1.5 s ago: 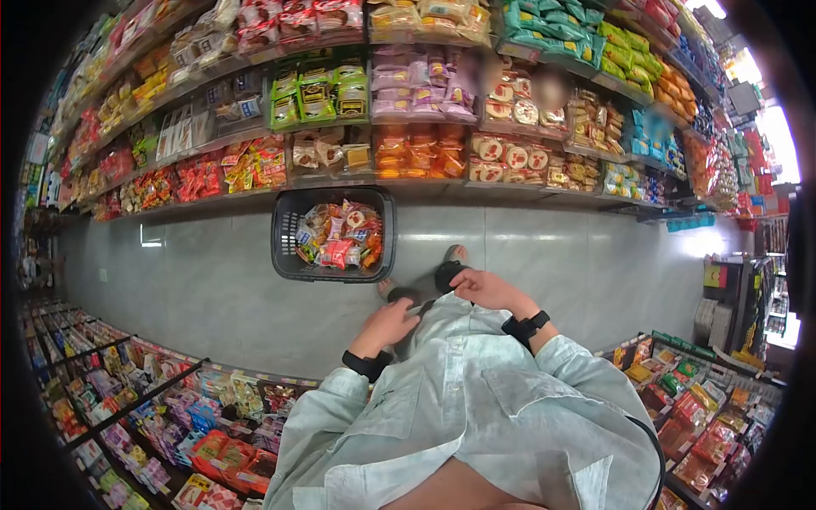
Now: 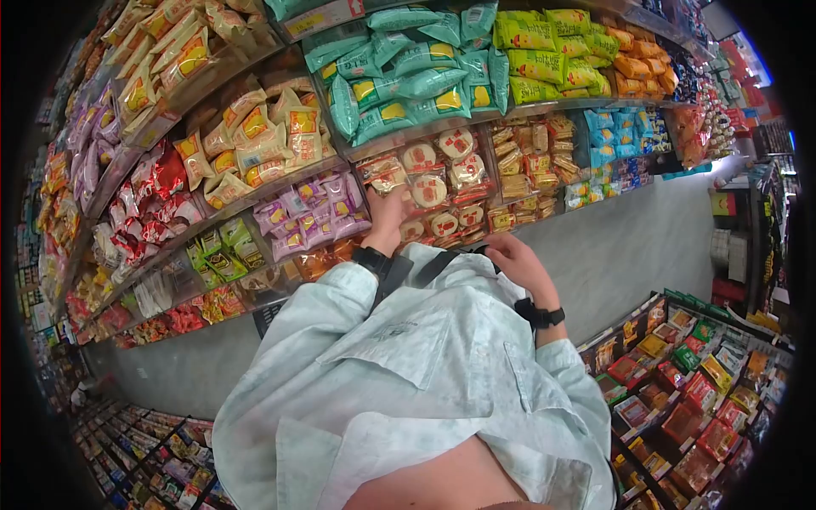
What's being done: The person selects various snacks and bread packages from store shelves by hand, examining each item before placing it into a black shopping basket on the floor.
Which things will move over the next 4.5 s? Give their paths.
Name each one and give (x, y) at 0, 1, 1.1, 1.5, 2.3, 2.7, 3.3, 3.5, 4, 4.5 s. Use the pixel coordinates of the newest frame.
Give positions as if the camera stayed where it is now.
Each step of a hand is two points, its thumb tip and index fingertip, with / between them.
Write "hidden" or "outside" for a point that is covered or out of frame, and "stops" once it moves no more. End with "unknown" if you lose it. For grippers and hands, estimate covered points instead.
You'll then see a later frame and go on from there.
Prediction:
round rice cracker in clear red-edged wrapper: (386, 176) (455, 235) (471, 249) (489, 266) (424, 340) (394, 330) (301, 300) stops
left hand: (402, 187)/(388, 184) (431, 248)/(432, 245) (444, 257)/(444, 253) (470, 292)/(467, 279) (422, 420)/(410, 407) (356, 422)/(344, 410) (296, 427)/(287, 414) (309, 426)/(303, 413) (335, 416)/(326, 401) (451, 422)/(449, 404)
right hand: (488, 251)/(487, 241) (463, 245)/(471, 236) (475, 263)/(486, 259) (499, 305)/(511, 303) (439, 412)/(446, 405) (369, 419)/(370, 410) (315, 429)/(312, 421) (338, 430)/(329, 426) (376, 435)/(371, 423) (458, 412)/(457, 403)

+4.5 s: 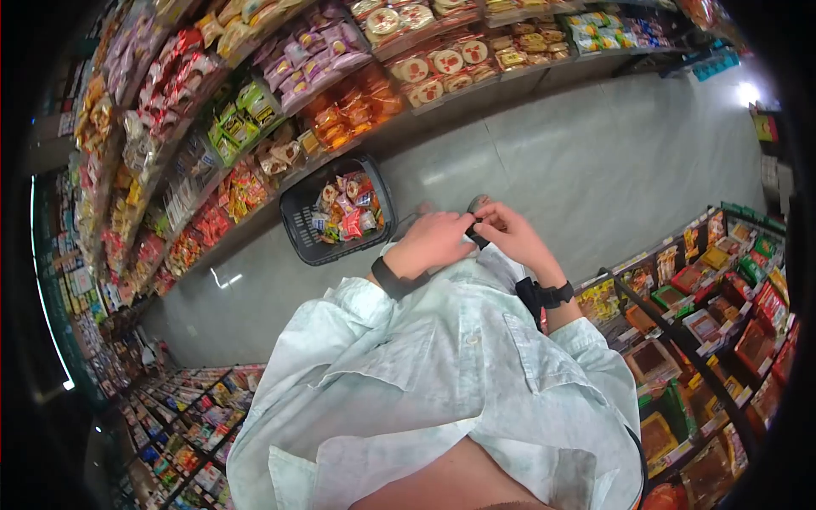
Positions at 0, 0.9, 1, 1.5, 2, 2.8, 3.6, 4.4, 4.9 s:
round rice cracker in clear red-edged wrapper: (383, 22) (383, 22) (383, 22) (383, 22) (403, 23) (450, 114) (427, 221) (335, 235) (324, 200)
left hand: (470, 248)/(467, 225) (427, 85)/(412, 63) (405, 61)/(385, 44) (386, 43)/(361, 24) (412, 28)/(398, 26) (457, 91)/(451, 98) (404, 274)/(405, 274) (300, 264)/(280, 272) (301, 255)/(293, 247)
right hand: (477, 229)/(476, 220) (523, 149)/(522, 144) (514, 123)/(514, 118) (464, 34)/(464, 33) (474, 14)/(469, 15) (471, 66)/(471, 70) (390, 246)/(392, 242) (280, 239)/(280, 234) (286, 220)/(288, 219)

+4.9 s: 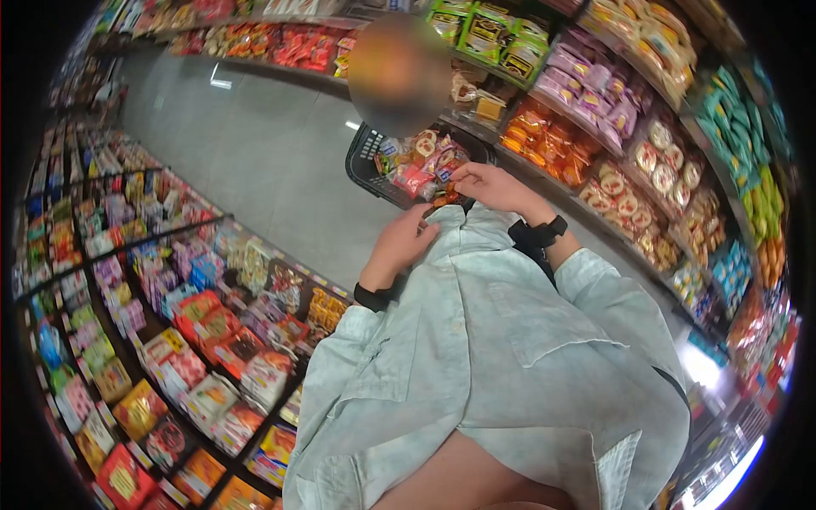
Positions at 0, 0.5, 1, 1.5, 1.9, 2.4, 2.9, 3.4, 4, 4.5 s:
round rice cracker in clear red-edged wrapper: (675, 158) (675, 158) (675, 158) (675, 158) (675, 158) (675, 158) (653, 163) (644, 305) (587, 309) (507, 303)
left hand: (437, 229)/(427, 205) (412, 284)/(408, 273) (443, 277)/(441, 267) (559, 304)/(554, 286) (632, 256)/(634, 238) (662, 182)/(658, 147) (669, 176)/(664, 159) (676, 318)/(675, 307) (612, 344)/(604, 343) (491, 351)/(484, 351)
right hand: (460, 187)/(455, 181) (478, 283)/(479, 274) (520, 328)/(521, 316) (588, 353)/(588, 344) (624, 344)/(623, 338) (660, 317)/(659, 313) (686, 300)/(685, 295) (663, 325)/(664, 307) (619, 338)/(622, 320) (518, 363)/(522, 341)

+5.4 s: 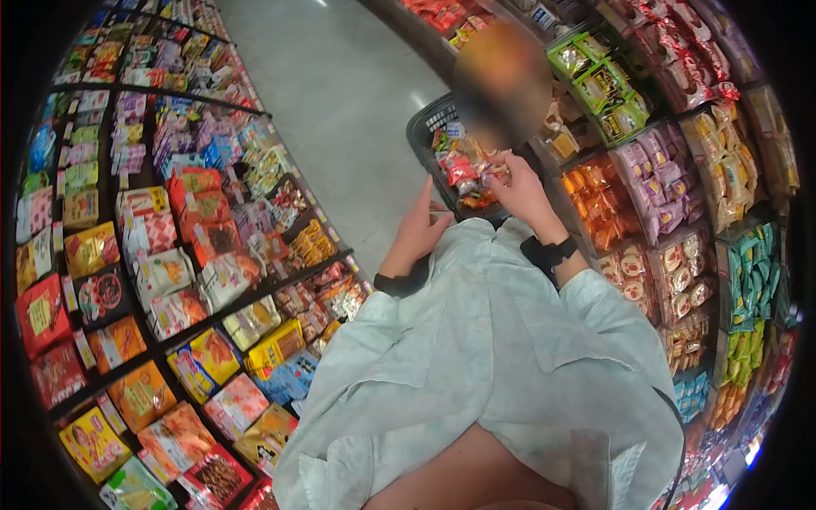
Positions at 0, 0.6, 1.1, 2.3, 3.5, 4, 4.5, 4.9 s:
round rice cracker in clear red-edged wrapper: (492, 170) (492, 148) (492, 148) hidden hidden hidden hidden hidden
round rice cracker in clear red-edged wrapper: (678, 279) (678, 279) (678, 279) (678, 279) (681, 275) (673, 311) (623, 380) (554, 375)
left hand: (449, 214)/(430, 180) (422, 197)/(425, 184) (433, 220)/(439, 207) (617, 293)/(622, 284) (637, 237)/(636, 222) (661, 293)/(689, 292) (612, 374)/(623, 375) (557, 382)/(547, 368)
right hand: (488, 179)/(493, 163) (484, 234)/(489, 229) (476, 304)/(484, 297) (582, 365)/(583, 361) (681, 267)/(682, 261) (668, 334)/(668, 329) (621, 393)/(628, 389) (543, 385)/(549, 378)

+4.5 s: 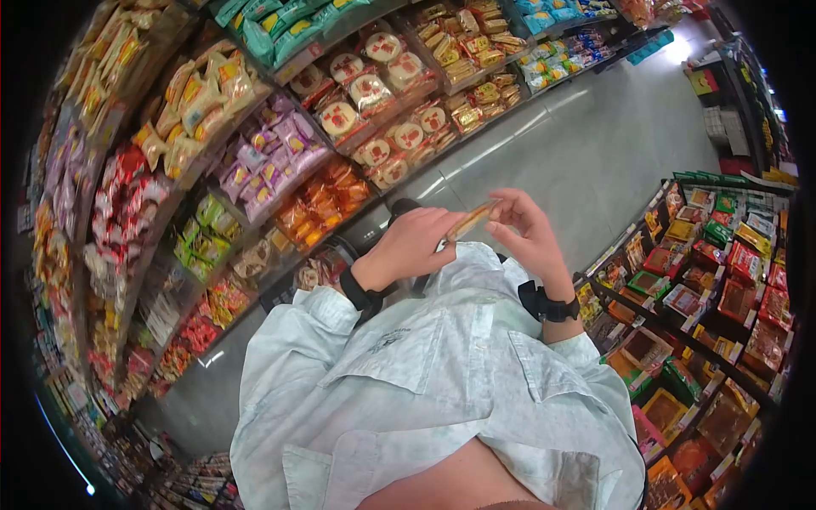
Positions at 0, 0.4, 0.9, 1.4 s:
round rice cracker in clear red-edged wrapper: (469, 221) (466, 313) (417, 354) (269, 376)
left hand: (456, 247)/(464, 217) (457, 331)/(443, 336) (415, 377)/(410, 377) (312, 410)/(301, 397)
right hand: (488, 224)/(487, 203) (477, 324)/(474, 308) (431, 355)/(432, 344) (341, 404)/(335, 386)

